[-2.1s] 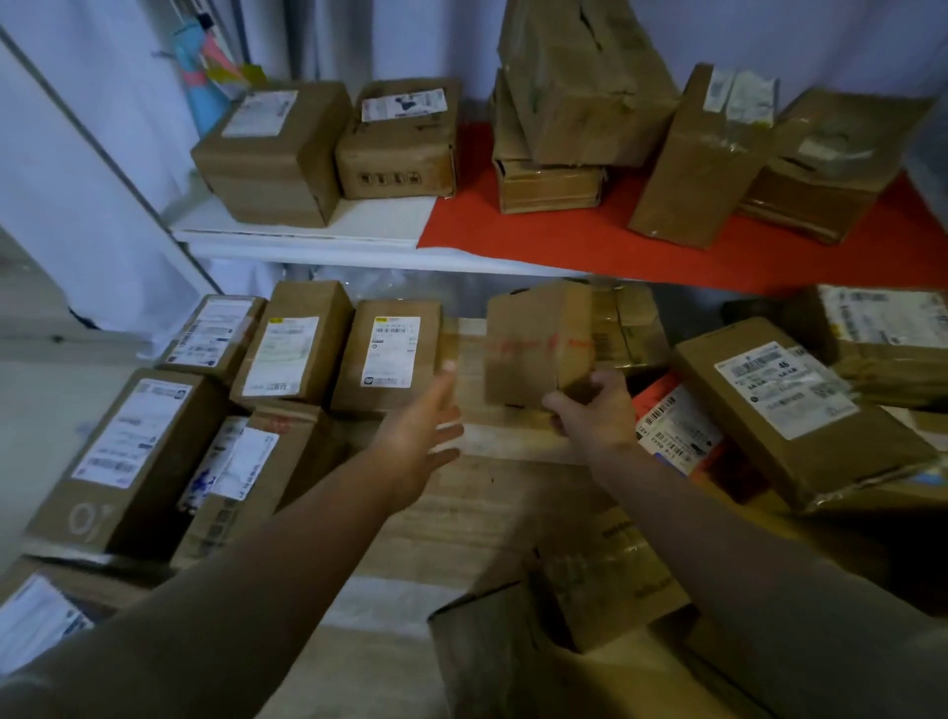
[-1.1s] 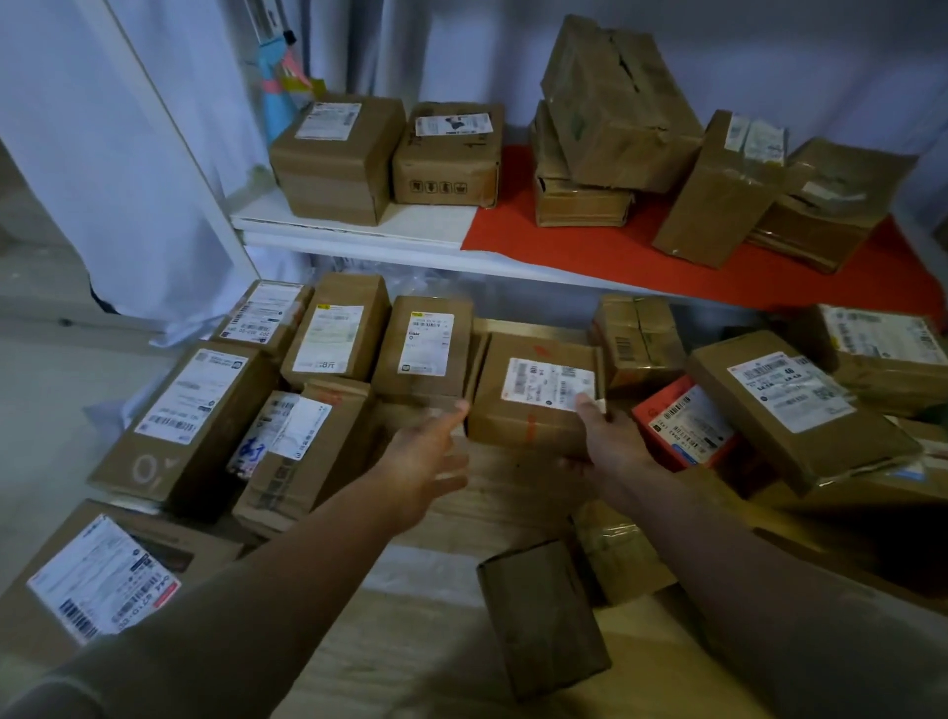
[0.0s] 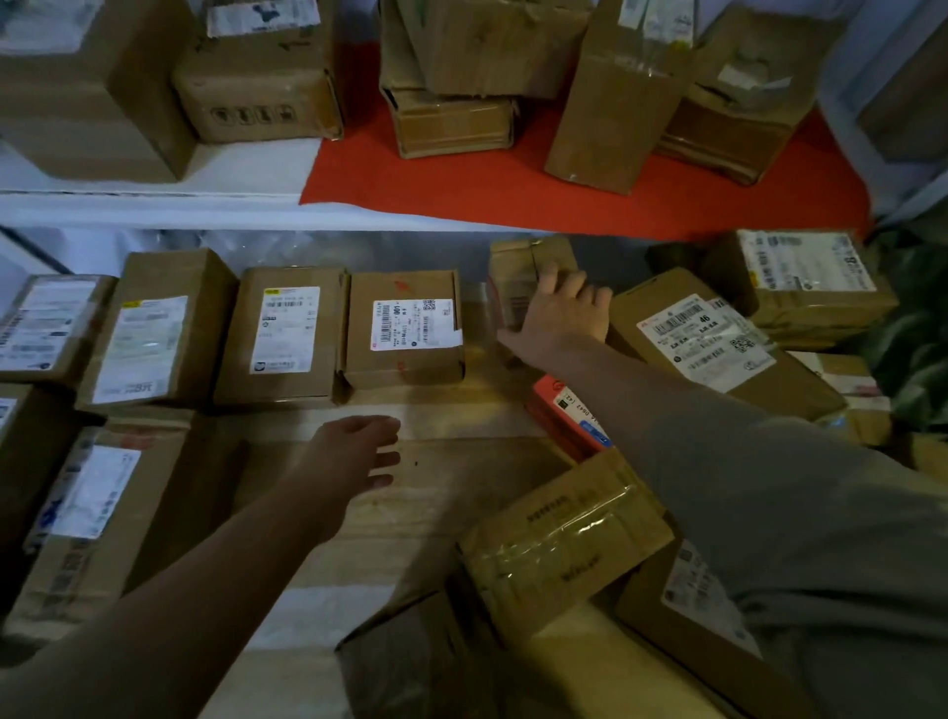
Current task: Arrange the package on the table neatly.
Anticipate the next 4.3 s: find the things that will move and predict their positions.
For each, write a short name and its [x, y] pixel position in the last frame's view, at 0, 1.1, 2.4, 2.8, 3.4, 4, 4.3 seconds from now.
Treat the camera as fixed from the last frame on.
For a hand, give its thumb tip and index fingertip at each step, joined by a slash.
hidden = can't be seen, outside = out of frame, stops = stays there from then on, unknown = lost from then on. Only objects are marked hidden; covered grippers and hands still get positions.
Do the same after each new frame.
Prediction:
small taped cardboard box: [533, 289] [335, 477] [273, 485] stops
cardboard box with large white label: [415, 663] [415, 663] outside outside outside stops
glossy taped box with black-edged label: [566, 543] [566, 543] [566, 543] [566, 543] [566, 543] [555, 550] [542, 564]
left hand: [393, 425]/[397, 424] [266, 461]/[297, 481] outside outside outside [567, 672]/[444, 512] [518, 627]/[457, 529]
right hand: [494, 332]/[555, 264] [316, 488]/[342, 482] outside/[364, 690] outside/[273, 713] [297, 687]/[282, 669] [615, 473]/[643, 471] [603, 436]/[595, 437]

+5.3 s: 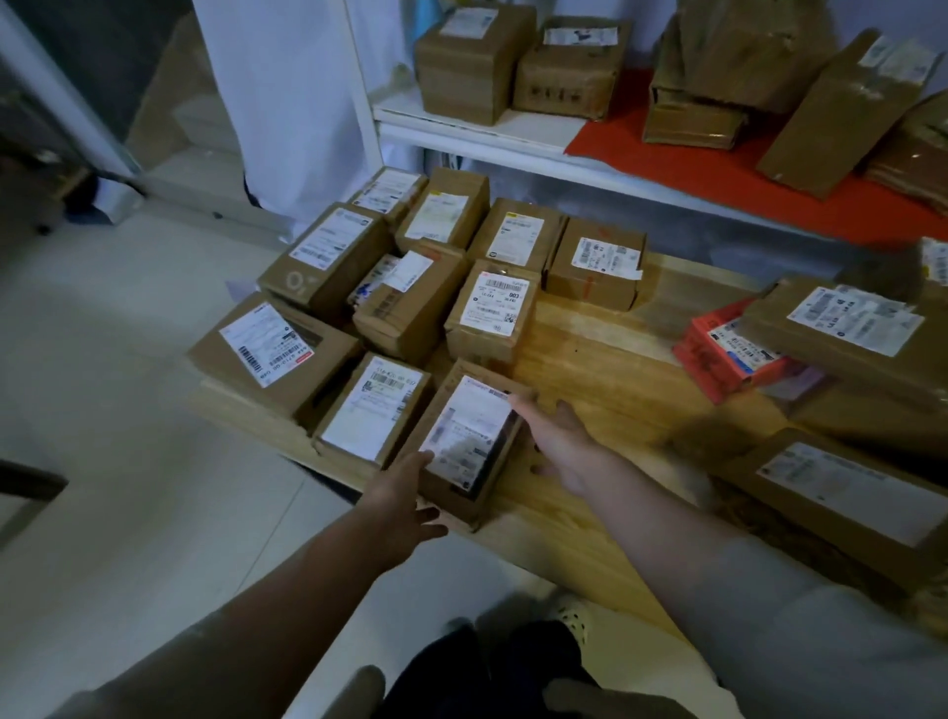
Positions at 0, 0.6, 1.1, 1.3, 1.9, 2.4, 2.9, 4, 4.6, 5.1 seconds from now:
glossy taped box with black-edged label: [467, 437] [445, 421] stops
long flat cardboard box: [856, 334] [856, 334] [829, 328] [827, 339] [659, 330] [589, 354] [575, 350] [564, 337] stops
small red box: [733, 350] [733, 350] [733, 350] [733, 350] [733, 350] [733, 350] [751, 338] [700, 375] [675, 378] [693, 298]
left hand: [436, 456]/[430, 466] [549, 397]/[519, 398] [807, 355]/[802, 358] [863, 339]/[845, 346] [647, 323]/[649, 319] [573, 350]/[559, 344] [587, 416]/[619, 360] [673, 358]/[673, 354] [671, 378]/[669, 373] [649, 320]/[645, 313]
right hand: [509, 390]/[550, 400] [655, 390]/[648, 392] [826, 301]/[864, 268] [822, 305]/[844, 285] [684, 328]/[675, 321] [624, 361]/[619, 362] [738, 347]/[780, 347] [726, 343]/[738, 355] [685, 354]/[678, 368] [730, 288]/[725, 301]

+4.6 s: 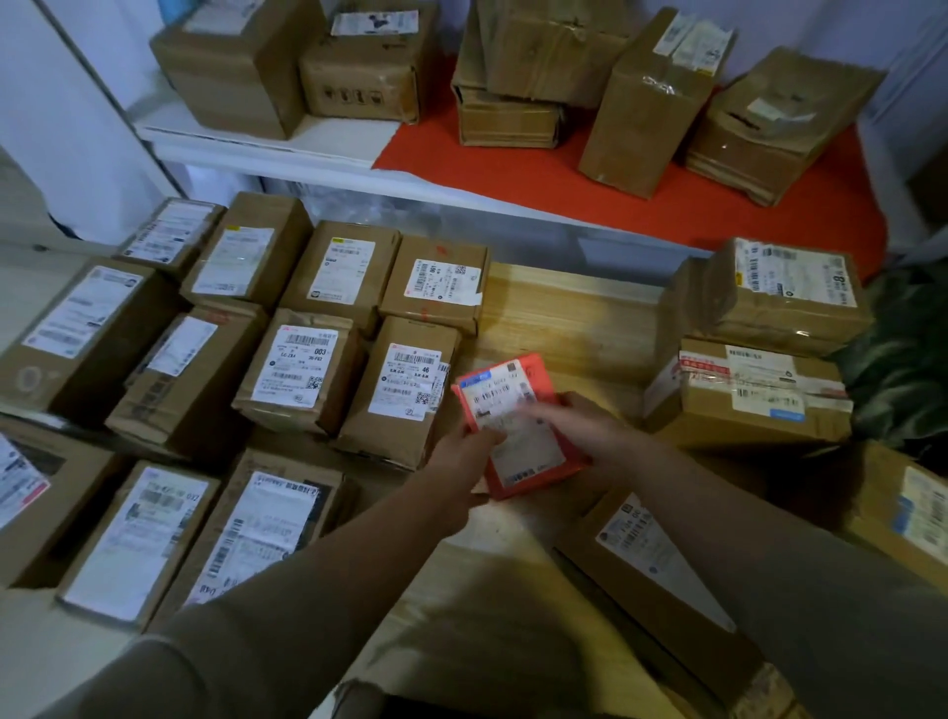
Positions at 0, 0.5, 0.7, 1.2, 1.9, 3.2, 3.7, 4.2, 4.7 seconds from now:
small red box: [517, 424] [531, 325] [523, 296] stops
cardboard box with patterned sides: [659, 578] [659, 578] [659, 578] [659, 578] [674, 577] [399, 558] [382, 554] stops
cardboard box with curved black logo: [770, 694] [770, 694] [770, 694] [770, 694] [770, 694] [770, 694] [770, 694] [792, 703] [666, 624]
left hand: [502, 435]/[505, 425] [469, 373]/[471, 359] [445, 385]/[454, 369] [498, 433]/[502, 434] [668, 593]/[634, 606] [394, 676]/[408, 577] [642, 679]/[596, 592] [766, 696]/[710, 665] [656, 602]/[620, 608]
right hand: [514, 404]/[518, 413] [556, 319]/[560, 327] [553, 297]/[546, 307] [574, 353]/[575, 356] [673, 519]/[717, 536] [443, 583]/[436, 594] [695, 595]/[678, 588] [798, 658]/[800, 659] [757, 582]/[702, 573]

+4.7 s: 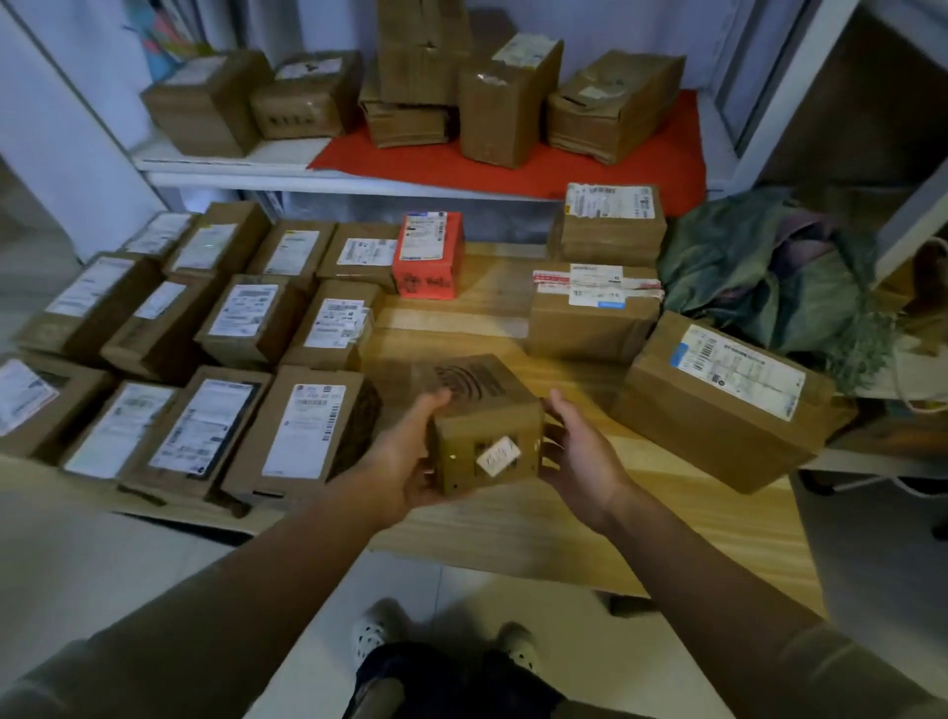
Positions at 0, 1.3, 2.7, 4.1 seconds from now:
cardboard box with curved black logo: [477, 422] [458, 377] [395, 319] [392, 320]
large cardboard box with blue-tabbed label: [726, 397] [726, 397] [726, 397] [475, 410]
left hand: [456, 395]/[456, 426] [431, 373]/[404, 364] [435, 364]/[422, 330] [476, 430]/[453, 377]
right hand: [550, 396]/[523, 405] [496, 370]/[483, 376] [475, 339]/[476, 331] [488, 391]/[496, 369]

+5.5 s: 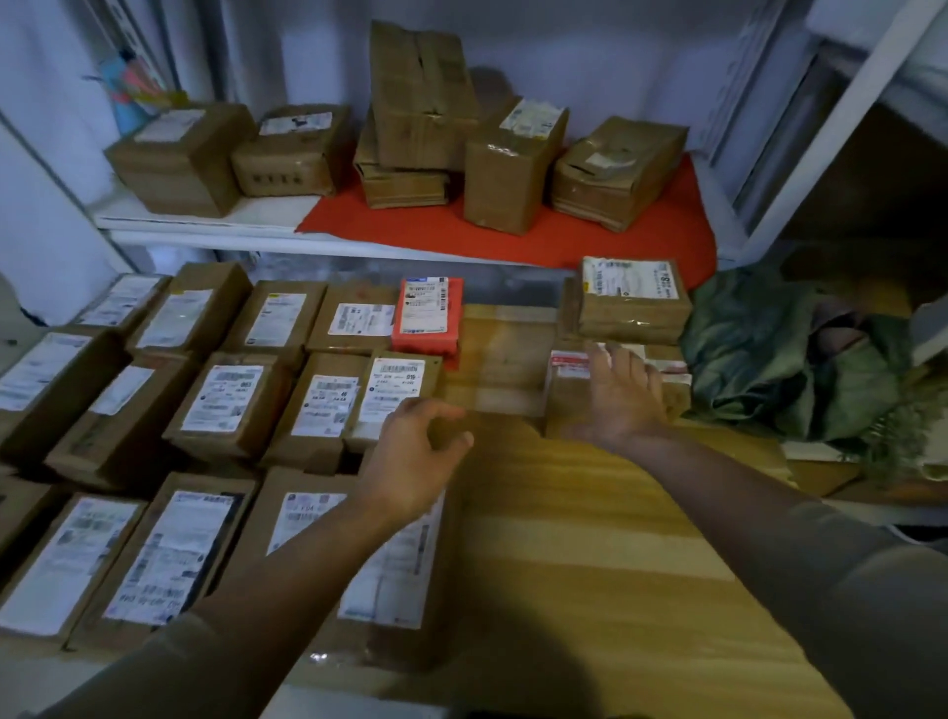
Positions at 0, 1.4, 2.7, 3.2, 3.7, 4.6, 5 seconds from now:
cardboard box with red and white tape: [610, 390] [503, 366] [493, 307] stops
cardboard box with yellow-cornered label: [631, 297] [631, 297] [622, 294] [533, 336] [512, 390] [482, 411] [476, 410]
plain cardboard box with blue-marked label: [570, 308] [570, 308] [570, 308] [570, 308] [570, 308] [570, 308] [621, 309]
left hand: [469, 432]/[466, 407] [458, 369]/[458, 363] [498, 378]/[493, 359] [537, 322]/[499, 328] [455, 337]/[421, 335] [500, 430]/[484, 395] [570, 398]/[561, 387]
right hand: [556, 427]/[590, 341] [501, 346]/[496, 368] [602, 339]/[610, 244] [518, 378]/[535, 264] [534, 366]/[523, 387] [574, 365]/[578, 356] [560, 330]/[594, 270]

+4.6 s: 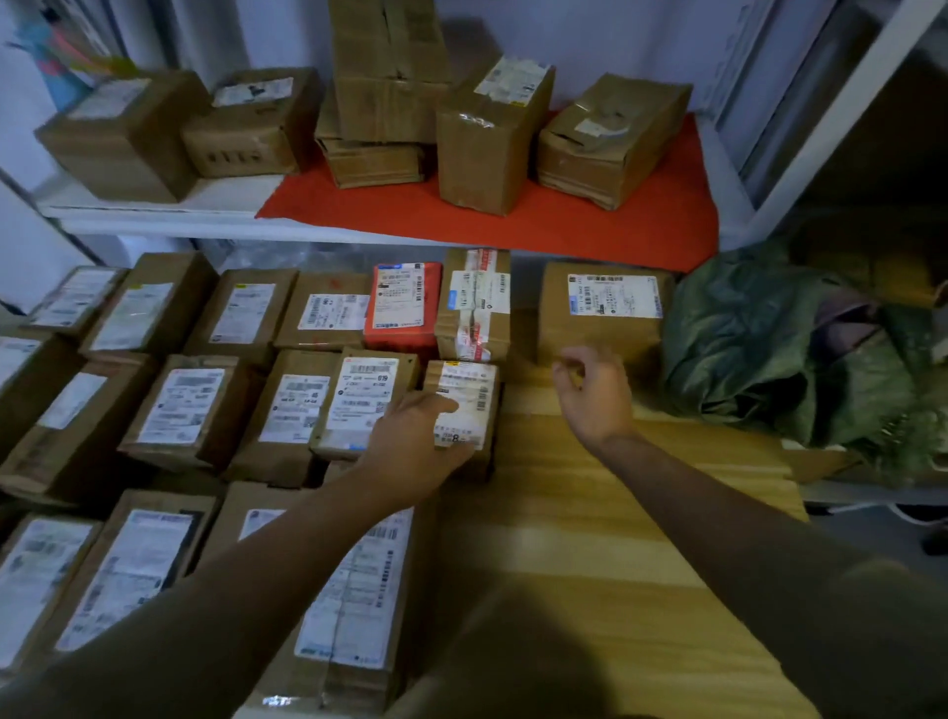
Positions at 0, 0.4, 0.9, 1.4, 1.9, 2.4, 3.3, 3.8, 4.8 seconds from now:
plain cardboard box with blue-marked label: [604, 314] [610, 300] [609, 300] [594, 337] [587, 339] [590, 386] [553, 358] [523, 388] hidden
left hand: [472, 443]/[456, 402] [551, 403]/[542, 389] [572, 386]/[560, 395] [584, 373]/[561, 390] [612, 343]/[537, 318] [568, 383]/[562, 372] [439, 358]/[446, 359] [140, 599]/[167, 581] outside
right hand: [556, 365]/[562, 353] [543, 323]/[581, 253] [559, 303]/[582, 267] [545, 333]/[573, 304] [608, 278]/[633, 291] [563, 401]/[651, 350] [523, 438]/[543, 339] [521, 444]/[523, 424] outside

